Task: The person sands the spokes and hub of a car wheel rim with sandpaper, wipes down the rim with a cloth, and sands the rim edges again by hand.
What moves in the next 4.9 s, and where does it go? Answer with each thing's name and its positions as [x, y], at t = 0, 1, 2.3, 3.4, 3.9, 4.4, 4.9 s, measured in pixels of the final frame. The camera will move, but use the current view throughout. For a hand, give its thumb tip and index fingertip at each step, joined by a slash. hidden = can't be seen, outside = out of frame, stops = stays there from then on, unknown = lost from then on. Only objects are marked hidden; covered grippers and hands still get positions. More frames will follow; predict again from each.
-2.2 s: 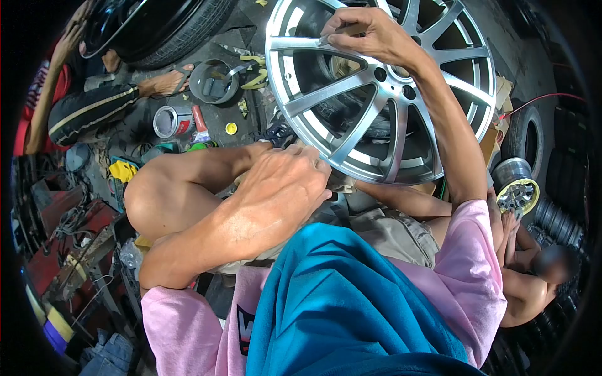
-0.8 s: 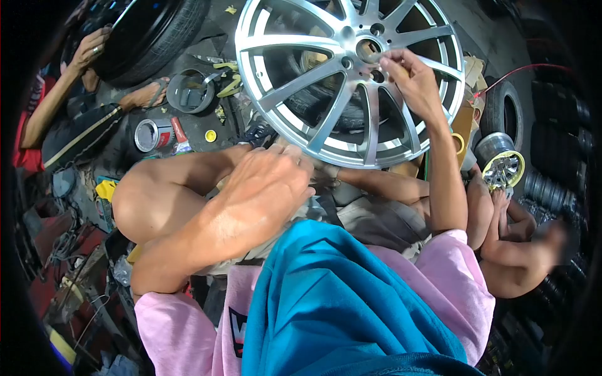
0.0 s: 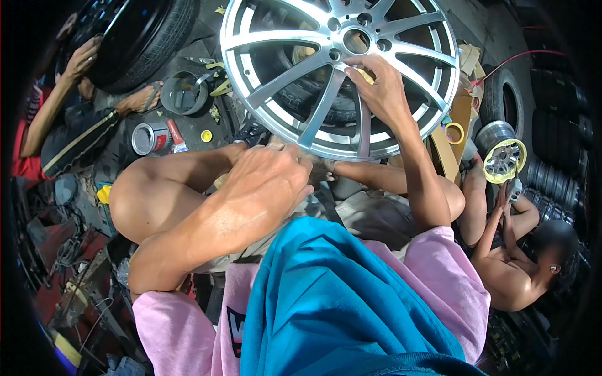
beige cloth: [318, 169] [318, 169] [342, 190] [318, 188] [423, 156] [393, 108] [385, 100]
small flat sanding strip with yellow tape: [360, 72] hidden hidden [359, 174] hidden hidden hidden
left hand: [301, 195]/[299, 174] [261, 144]/[254, 120] [348, 188]/[331, 171] [350, 168]/[336, 161] [346, 171]/[335, 160] [324, 184]/[316, 168] [322, 187]/[315, 170]
right hand: [350, 70]/[349, 60] [319, 198]/[320, 192] [375, 200]/[383, 196] [344, 198]/[354, 185] [447, 123]/[446, 100] [393, 61]/[385, 52] [388, 52]/[384, 46]

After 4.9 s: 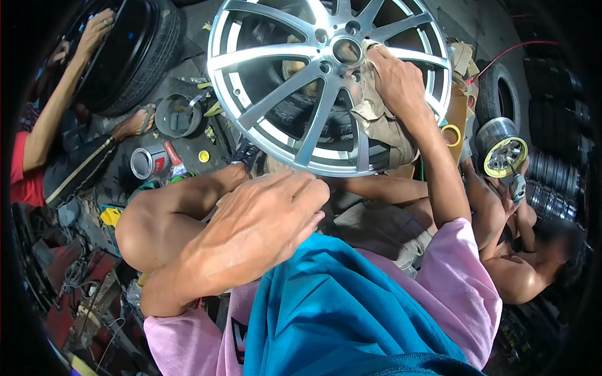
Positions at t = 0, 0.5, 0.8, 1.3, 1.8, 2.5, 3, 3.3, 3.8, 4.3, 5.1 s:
beige cloth: [378, 115] [382, 117] [393, 121] [388, 117] [386, 235] [400, 285] [393, 157] [392, 146] [402, 144] [403, 131] [401, 125]
small flat sanding strip with yellow tape: hidden hidden hidden hidden [354, 257] [326, 265] hidden hidden hidden hidden hidden
left hand: [316, 220]/[308, 206] [315, 218]/[305, 205] [317, 224]/[308, 212] [311, 227]/[302, 216] [354, 244]/[338, 227] [328, 241]/[309, 237] [291, 123]/[272, 113] [257, 73]/[253, 54] [256, 73]/[249, 61] stops
right hand: [378, 65]/[374, 59] [379, 56]/[378, 48] [396, 67]/[405, 55] [380, 60]/[385, 45] [396, 184]/[379, 170] [501, 212]/[453, 184] [388, 89]/[378, 71] [384, 77]/[373, 63] [388, 77]/[379, 67] [380, 68]/[371, 59] [390, 75]/[383, 67]

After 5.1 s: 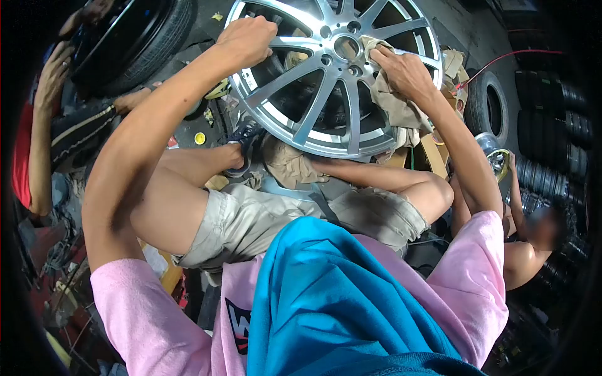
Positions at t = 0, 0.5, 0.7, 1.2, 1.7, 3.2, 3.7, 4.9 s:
beige cloth: [395, 105] [393, 102] [393, 102] [391, 101] [391, 104] [390, 110] [385, 105] [340, 97]
right hand: [385, 63]/[379, 56] [380, 55]/[372, 49] [380, 57]/[374, 50] [383, 56]/[376, 49] [381, 57]/[376, 52] [381, 65]/[372, 54] [375, 56]/[367, 45] [321, 55]/[325, 50]

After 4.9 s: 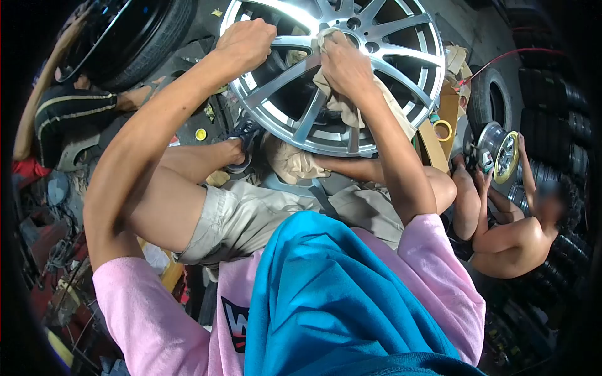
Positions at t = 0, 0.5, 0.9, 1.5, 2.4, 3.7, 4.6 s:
beige cloth: [340, 96] [379, 97] [408, 112] [378, 105] [380, 107] [303, 156] [303, 156]
small flat sanding strip with yellow tape: hidden hidden hidden hidden hidden [306, 93] [333, 40]
left hand: [266, 49]/[259, 41] [265, 54]/[261, 40] [266, 51]/[264, 37] [265, 52]/[260, 43] [265, 55]/[259, 45] [330, 35]/[346, 64] [318, 91]/[309, 85]
right hand: [321, 52]/[325, 48] [413, 74]/[414, 68] [440, 100]/[431, 85] [323, 61]/[332, 54] [324, 63]/[332, 57] [314, 91]/[302, 90] [339, 51]/[342, 42]

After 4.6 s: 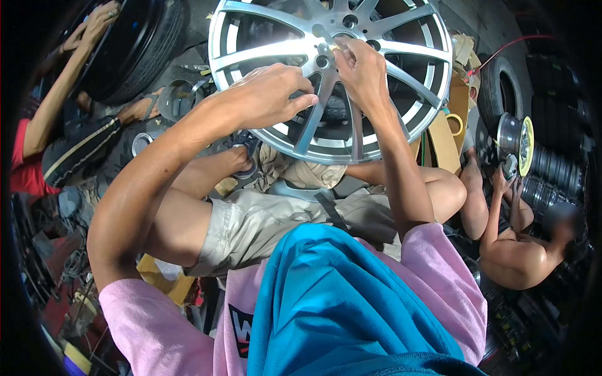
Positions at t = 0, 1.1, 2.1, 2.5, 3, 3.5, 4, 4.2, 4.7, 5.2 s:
beige cloth: [299, 171] [299, 171] [334, 188] [334, 171] [393, 134] [396, 126] stops
small flat sanding strip with yellow tape: [328, 39] [281, 83] hidden hidden hidden hidden [204, 17] [207, 19] stops
left hand: [315, 100]/[305, 93] [299, 41]/[314, 59] [342, 180]/[317, 167] [338, 129]/[309, 135] [225, 11]/[216, 5] [211, 22]/[205, 33] [212, 20]/[213, 27] [214, 24]/[208, 35] [216, 28]/[210, 33] [217, 30]/[210, 36]
right hand: [336, 52]/[339, 42] [302, 193]/[309, 189] [371, 159]/[365, 156] [387, 189]/[368, 164] [390, 64]/[384, 46] [372, 41]/[364, 30] [371, 40]/[361, 27] [377, 37]/[370, 20] [375, 39]/[363, 24] [370, 39]/[359, 24]

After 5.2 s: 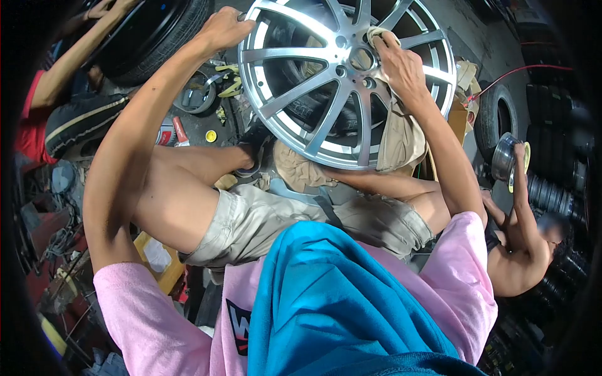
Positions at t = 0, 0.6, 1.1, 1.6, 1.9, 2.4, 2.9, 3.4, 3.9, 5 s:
beige cloth: [401, 136] [404, 134] [364, 136] [320, 179] stops
small flat sanding strip with yellow tape: [242, 16] [243, 15] [233, 15] [280, 92] [322, 170] [379, 134] [410, 141] [395, 128] [377, 48] hidden
left hand: [249, 25]/[239, 30] [246, 27]/[237, 30] [242, 28]/[237, 32] [305, 33]/[311, 50] [354, 125]/[361, 131] [341, 135]/[325, 131] [392, 131]/[383, 136] [340, 93]/[332, 89] [309, 64]/[312, 49] [245, 55]/[237, 42]
right hand: [386, 56]/[378, 41] [390, 55]/[382, 41] [370, 99]/[367, 85] [307, 156]/[304, 143] [325, 155]/[313, 149] [380, 132]/[367, 129] [413, 137]/[407, 128] [399, 124]/[392, 117] [363, 51]/[363, 39] [263, 0]/outside

